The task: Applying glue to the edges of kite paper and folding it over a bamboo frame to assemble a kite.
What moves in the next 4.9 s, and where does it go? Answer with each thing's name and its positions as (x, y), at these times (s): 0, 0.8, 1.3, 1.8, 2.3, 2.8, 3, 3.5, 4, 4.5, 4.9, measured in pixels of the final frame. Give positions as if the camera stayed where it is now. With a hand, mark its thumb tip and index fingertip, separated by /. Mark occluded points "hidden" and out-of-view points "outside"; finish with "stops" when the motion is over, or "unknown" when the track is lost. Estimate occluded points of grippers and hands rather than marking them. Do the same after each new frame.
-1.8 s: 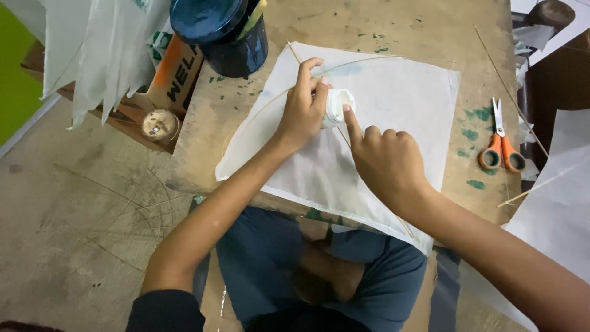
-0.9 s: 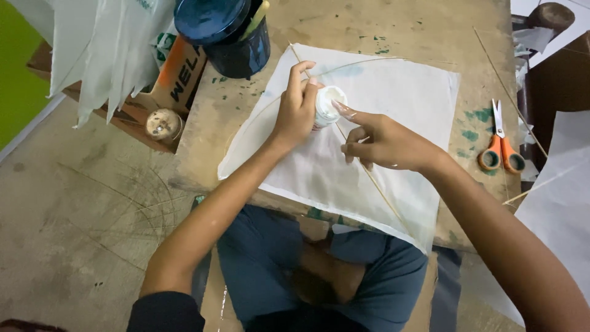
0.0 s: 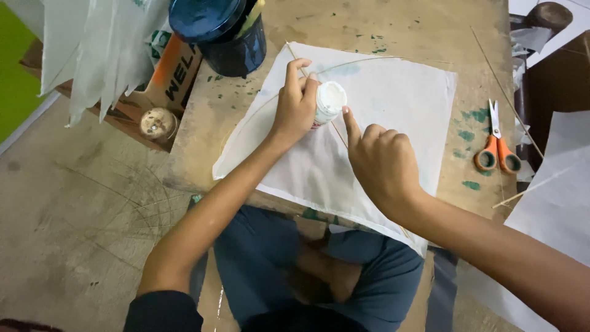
white glue jar with red label: (327, 103) (333, 111) (333, 111) (333, 108) (330, 109) (329, 108) (321, 105) (313, 110) stops
left hand: (312, 81)/(310, 64) (321, 87)/(323, 67) (321, 88)/(322, 68) (319, 88)/(320, 65) (314, 89)/(317, 67) (312, 85)/(319, 67) (304, 82)/(308, 64) (336, 67)/(330, 30) (442, 79)/(459, 43) (431, 94)/(448, 65) (428, 94)/(445, 64)
right hand: (378, 139)/(351, 105) (353, 146)/(345, 119) (351, 151)/(343, 127) (351, 149)/(347, 119) (350, 145)/(338, 117) (357, 143)/(339, 124) (360, 139)/(338, 110) (443, 127)/(451, 93) (440, 139)/(447, 109) (437, 136)/(442, 114) (432, 194)/(436, 164)

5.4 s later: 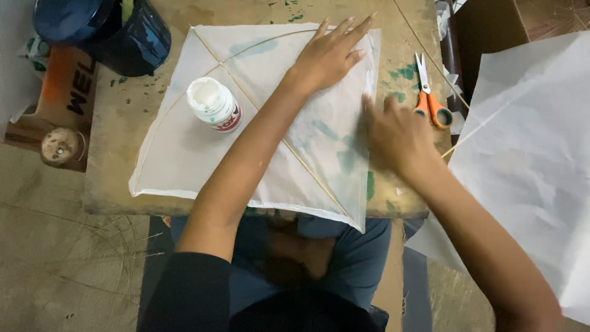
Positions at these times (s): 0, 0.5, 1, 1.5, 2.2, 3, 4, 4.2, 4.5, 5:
left hand: (362, 51)/(370, 15) (355, 46)/(373, 13) (354, 112)/(363, 78) (352, 109)/(360, 86) (352, 104)/(352, 60) (343, 92)/(352, 56) (342, 101)/(352, 61) (342, 100)/(354, 60) (344, 104)/(354, 64) (338, 137)/(364, 110)
right hand: (377, 130)/(369, 92) (384, 176)/(382, 136) (367, 157)/(365, 128) (382, 211)/(370, 175) (351, 175)/(363, 142) (381, 99)/(371, 66) (386, 102)/(375, 71) (397, 96)/(369, 62) (391, 173)/(371, 154) (359, 197)/(356, 169)

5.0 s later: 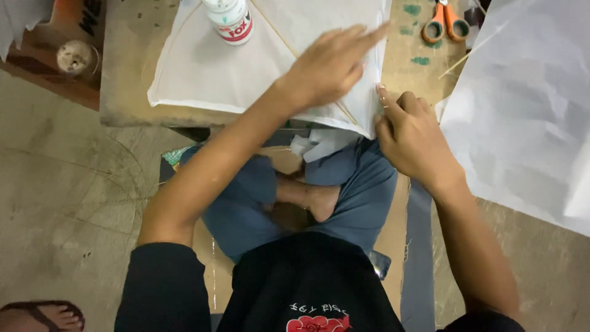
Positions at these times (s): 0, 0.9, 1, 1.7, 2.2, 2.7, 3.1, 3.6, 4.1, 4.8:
left hand: (357, 60)/(388, 20) (357, 59)/(378, 27) (354, 58)/(370, 32) (350, 59)/(370, 35) (349, 61)/(372, 36) (347, 60)/(373, 30) (343, 62)/(370, 23) (347, 63)/(372, 21) (348, 66)/(378, 38) (364, 50)/(390, 7)
right hand: (380, 118)/(378, 88) (362, 112)/(372, 88) (356, 132)/(371, 102) (339, 144)/(369, 107) (339, 119)/(374, 83) (356, 148)/(389, 103) (331, 155)/(370, 104) (373, 151)/(399, 107) (372, 135)/(404, 96) (373, 131)/(400, 94)

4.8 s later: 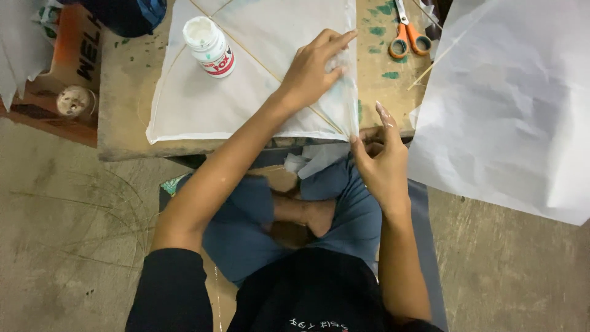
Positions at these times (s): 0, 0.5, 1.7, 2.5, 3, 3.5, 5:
left hand: (340, 69)/(356, 31) (342, 104)/(361, 110) (349, 111)/(347, 116) (346, 110)/(346, 112) (341, 105)/(367, 91) (348, 68)/(358, 42) (351, 72)/(358, 47)
right hand: (355, 141)/(375, 106) (353, 142)/(378, 104) (355, 147)/(379, 111) (354, 147)/(373, 118) (354, 145)/(375, 110) (365, 146)/(381, 115) (372, 68)/(384, 25)

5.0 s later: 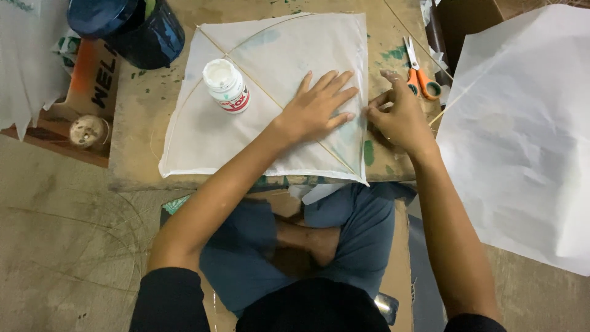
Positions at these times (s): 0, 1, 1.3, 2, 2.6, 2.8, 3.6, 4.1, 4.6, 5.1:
left hand: (352, 115)/(359, 91) (342, 83)/(349, 66) (347, 77)/(351, 50) (349, 71)/(355, 50) (340, 65)/(353, 27) (328, 49)/(344, 16) (325, 30)/(331, 12) (323, 34)/(330, 12) (322, 32)/(328, 12) (309, 34)/(324, 10)
right hand: (372, 112)/(385, 73) (355, 119)/(364, 99) (363, 93)/(376, 61) (366, 77)/(377, 44) (352, 85)/(355, 50) (350, 73)/(363, 33) (357, 38)/(370, 10) (364, 28)/outside (343, 23)/outside (316, 49)/(330, 4)

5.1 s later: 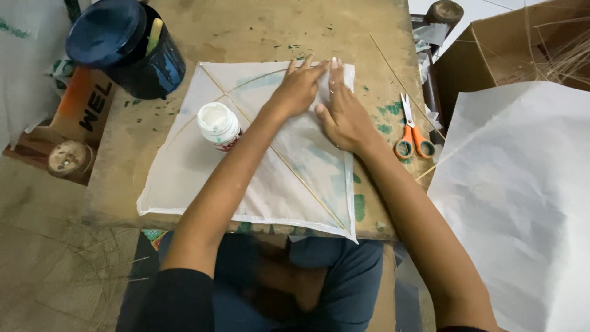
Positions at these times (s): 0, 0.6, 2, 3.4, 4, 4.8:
left hand: (311, 84)/(327, 63) (318, 31)/(338, 17) (342, 79)/(354, 66) (332, 67)/(346, 64) (333, 69)/(341, 60) (330, 64)/(337, 55)
right hand: (317, 105)/(334, 64) (318, 105)/(336, 67) (323, 232)/(312, 188) (347, 235)/(339, 194) (349, 201)/(343, 170) (350, 154)/(351, 123)

